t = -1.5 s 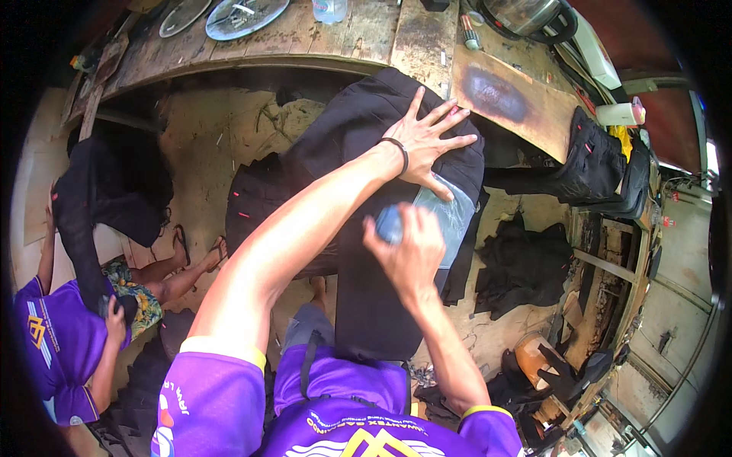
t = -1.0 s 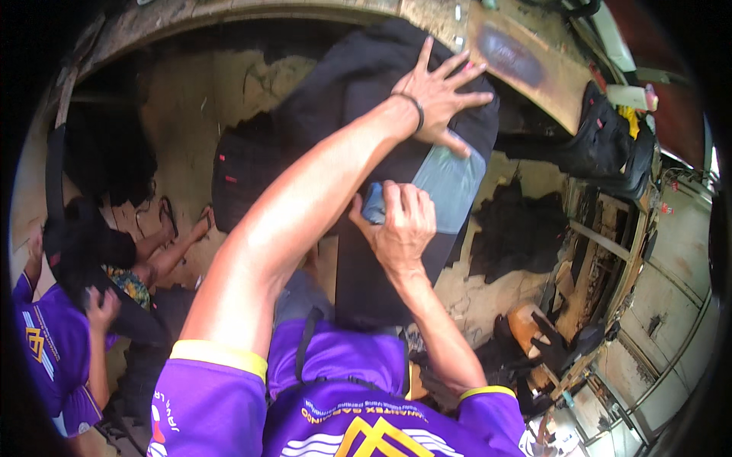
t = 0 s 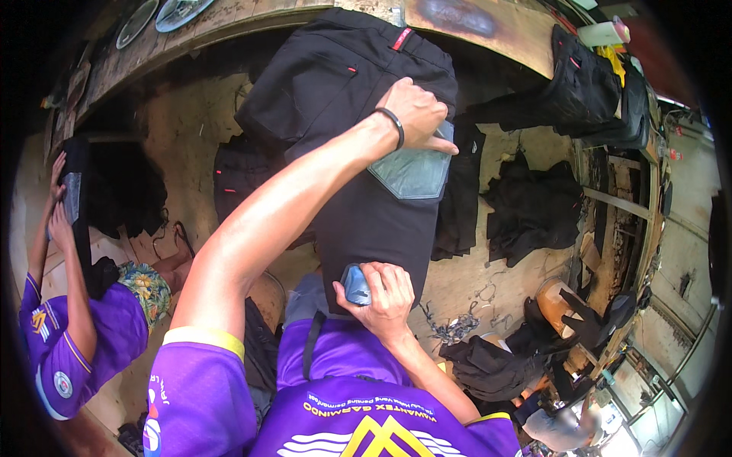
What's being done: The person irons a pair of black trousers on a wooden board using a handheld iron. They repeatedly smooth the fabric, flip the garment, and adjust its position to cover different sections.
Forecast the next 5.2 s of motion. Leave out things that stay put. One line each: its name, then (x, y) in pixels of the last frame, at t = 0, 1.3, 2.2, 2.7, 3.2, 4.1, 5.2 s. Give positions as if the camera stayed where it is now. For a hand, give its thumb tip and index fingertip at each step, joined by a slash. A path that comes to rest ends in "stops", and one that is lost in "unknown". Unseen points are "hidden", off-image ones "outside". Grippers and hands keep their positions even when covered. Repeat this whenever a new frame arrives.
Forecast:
blue handheld iron block: (357, 284) (372, 307) (397, 307) (395, 336) (371, 257) (416, 104) (346, 164)
black trousers: (366, 177) (374, 180) (376, 182) (340, 233) (384, 233) (377, 160) (375, 170)
left hand: (453, 149)/(422, 115) (430, 133)/(387, 104) (415, 93)/(393, 68) (293, 222)/(312, 219) (266, 203)/(267, 194) (379, 134)/(339, 124) (392, 108)/(348, 38)
right hand: (343, 290)/(361, 277) (365, 281)/(374, 260) (383, 304)/(401, 288) (377, 336)/(416, 298) (342, 261)/(378, 195) (415, 72)/(430, 62) (344, 192)/(350, 159)

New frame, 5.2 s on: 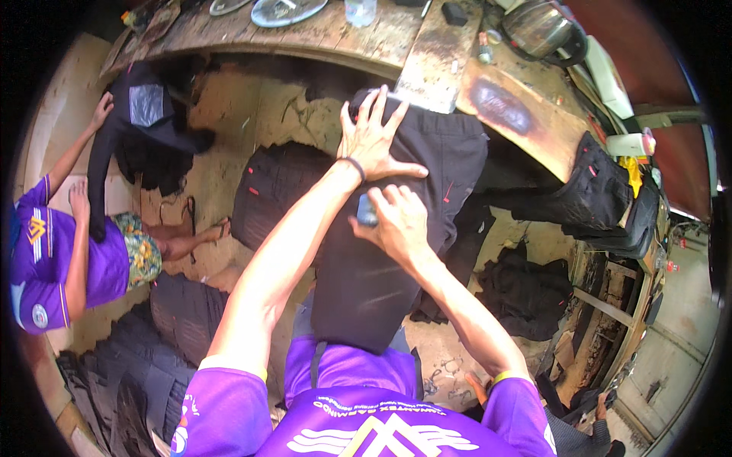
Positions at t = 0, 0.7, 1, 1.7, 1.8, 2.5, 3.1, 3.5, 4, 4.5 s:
blue handheld iron block: (367, 209) (347, 305) (380, 237) (352, 312) (373, 198) (361, 373) (381, 395) (459, 345) (401, 369) (398, 362)
black trousers: (389, 223) (394, 224) (390, 220) (398, 218) (383, 227) (376, 264) (369, 355) (469, 320) (463, 291) (457, 265)
black trousers: (278, 192) (278, 192) (278, 192) (278, 192) (278, 192) (278, 192) (278, 192) (278, 192) (293, 213) (292, 280)
left hand: (421, 175)/(406, 101) (423, 170)/(408, 100) (422, 167)/(407, 100) (426, 166)/(408, 100) (427, 166)/(409, 100) (364, 178)/(359, 162) (335, 372)/(342, 351) (451, 321)/(464, 290) (299, 213)/(294, 200) (315, 327)/(312, 320)
right hand: (357, 232)/(371, 206) (340, 301)/(353, 283) (368, 245)/(387, 229) (341, 307)/(359, 286) (354, 245)/(374, 229) (353, 372)/(365, 367) (391, 377)/(390, 373) (482, 340)/(490, 336) (405, 350)/(419, 343) (363, 363)/(373, 351)

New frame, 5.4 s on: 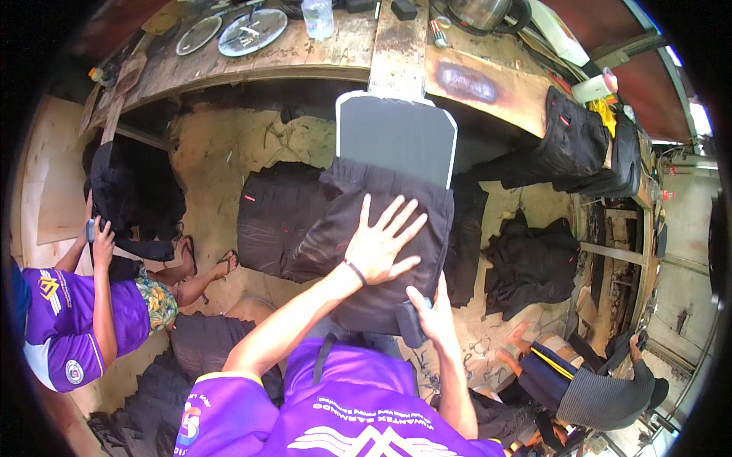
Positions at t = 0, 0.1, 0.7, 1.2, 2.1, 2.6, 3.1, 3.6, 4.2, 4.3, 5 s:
blue handheld iron block: (412, 321) (415, 292) (410, 251) (398, 255) (375, 235) (369, 248) (375, 296) (373, 289) (390, 176) (366, 257) (394, 389)
black trousers: (377, 251) (378, 239) (376, 212) (358, 200) (392, 213) (393, 209) (392, 209) (390, 198) (394, 209) (396, 207) (372, 252)
left hand: (414, 258)/(420, 216) (422, 225)/(428, 182) (422, 176)/(411, 153) (409, 145)/(413, 127) (434, 137)/(418, 101) (435, 134)/(415, 98) (435, 131)/(409, 97) (436, 116)/(414, 86) (435, 114)/(414, 85) (432, 116)/(413, 80) (426, 232)/(399, 217)
right hand: (410, 285)/(446, 257) (415, 260)/(442, 239) (414, 222)/(446, 215) (377, 256)/(405, 237) (368, 249)/(383, 227) (362, 249)/(377, 228) (365, 289)/(379, 266) (364, 278)/(376, 254) (369, 204)/(388, 188) (354, 254)/(374, 240) (382, 385)/(398, 383)

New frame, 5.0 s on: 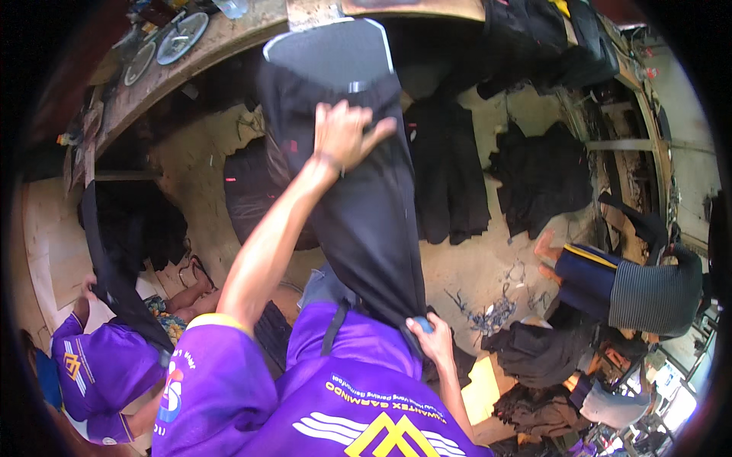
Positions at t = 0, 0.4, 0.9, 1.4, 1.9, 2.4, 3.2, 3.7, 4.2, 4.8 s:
blue handheld iron block: (422, 327) (397, 203) (386, 43) (379, 61) (373, 88) (361, 122) (362, 62) (367, 123) (365, 200) (336, 140)
black trousers: (360, 189) (356, 197) (345, 122) (348, 127) (340, 117) (338, 106) (343, 117) (343, 117) (351, 114) (351, 110)
left hand: (391, 132)/(360, 129) (300, 171)/(280, 161) (298, 49)/(266, 41) (344, 45)/(311, 22) (355, 29)/(322, 31) (357, 34)/(322, 38) (363, 26)/(329, 30) (360, 21)/(332, 23) (366, 18)/(339, 20) (379, 14)/(352, 16)
right hand: (406, 323)/(426, 319) (377, 207)/(409, 160) (346, 39)/(376, 34) (370, 35)/(395, 49) (355, 92)/(377, 69) (351, 135)/(363, 107) (358, 89)/(370, 68) (356, 133)/(368, 109) (355, 194)/(362, 168) (329, 160)/(337, 134)

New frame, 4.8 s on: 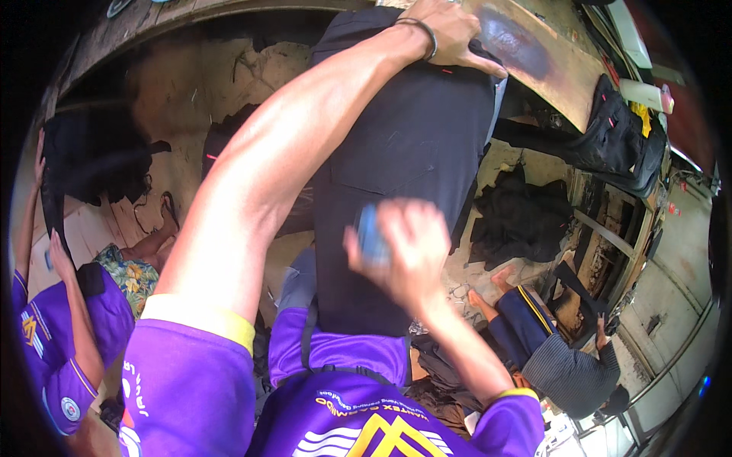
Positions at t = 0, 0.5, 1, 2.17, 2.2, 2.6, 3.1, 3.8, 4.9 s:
blue handheld iron block: (372, 233) (344, 276) (381, 317) (398, 322) (399, 315) (473, 133) (375, 200) (335, 263) (339, 319)
black trousers: (395, 171) (401, 171) (399, 177) (351, 278) (350, 271) (379, 175) (373, 155) (372, 183) (381, 206)
left hand: (500, 76)/(458, 38) (509, 84)/(464, 40) (498, 66)/(454, 36) (335, 286)/(329, 239) (348, 300)/(347, 253) (435, 128)/(441, 29) (446, 136)/(449, 79) (463, 134)/(437, 83) (476, 177)/(459, 128)
right hand: (355, 250)/(377, 233) (334, 264)/(349, 246) (360, 319)/(390, 298) (389, 313)/(422, 281) (399, 305)/(421, 275) (493, 105)/(485, 113) (353, 186)/(388, 168) (328, 250)/(349, 234) (325, 326)/(347, 313)

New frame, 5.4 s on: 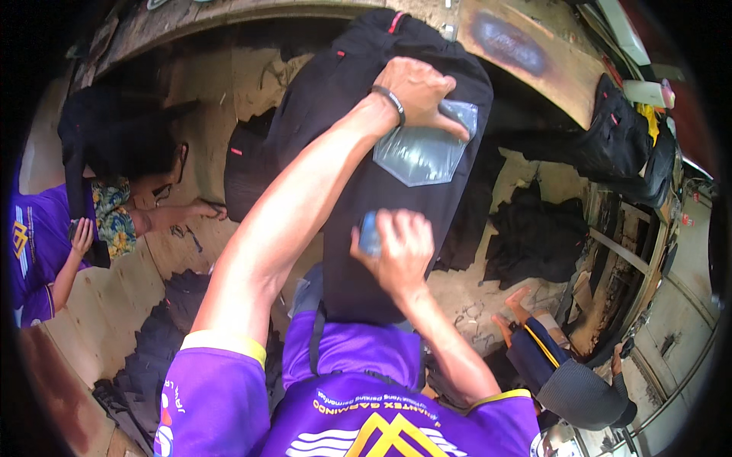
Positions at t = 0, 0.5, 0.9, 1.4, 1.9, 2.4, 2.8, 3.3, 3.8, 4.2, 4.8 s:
blue handheld iron block: (371, 233) (371, 302) (406, 250) (399, 325) (388, 363) (356, 290) (421, 284) (448, 186) (452, 242) (472, 149) (451, 136)
black trousers: (383, 189) (388, 189) (392, 178) (386, 181) (378, 248) (382, 275) (374, 285) (386, 228) (396, 208) (402, 168) (390, 170)
left hand: (465, 139)/(430, 94) (464, 138)/(428, 95) (467, 127)/(433, 84) (465, 92)/(443, 49) (323, 230)/(326, 232) (320, 256)/(305, 228) (329, 259)/(329, 250) (328, 127)/(329, 147) (361, 172)/(318, 146) (352, 54)/(337, 54) (412, 106)/(372, 109)
right hand: (361, 236)/(380, 224) (365, 285)/(380, 268) (387, 241)/(411, 224) (399, 328)/(395, 307) (371, 354)/(420, 329) (340, 288)/(367, 230) (420, 255)/(447, 233) (467, 154)/(481, 153) (444, 217)/(461, 234) (476, 110)/(484, 132) (465, 106)/(471, 121)

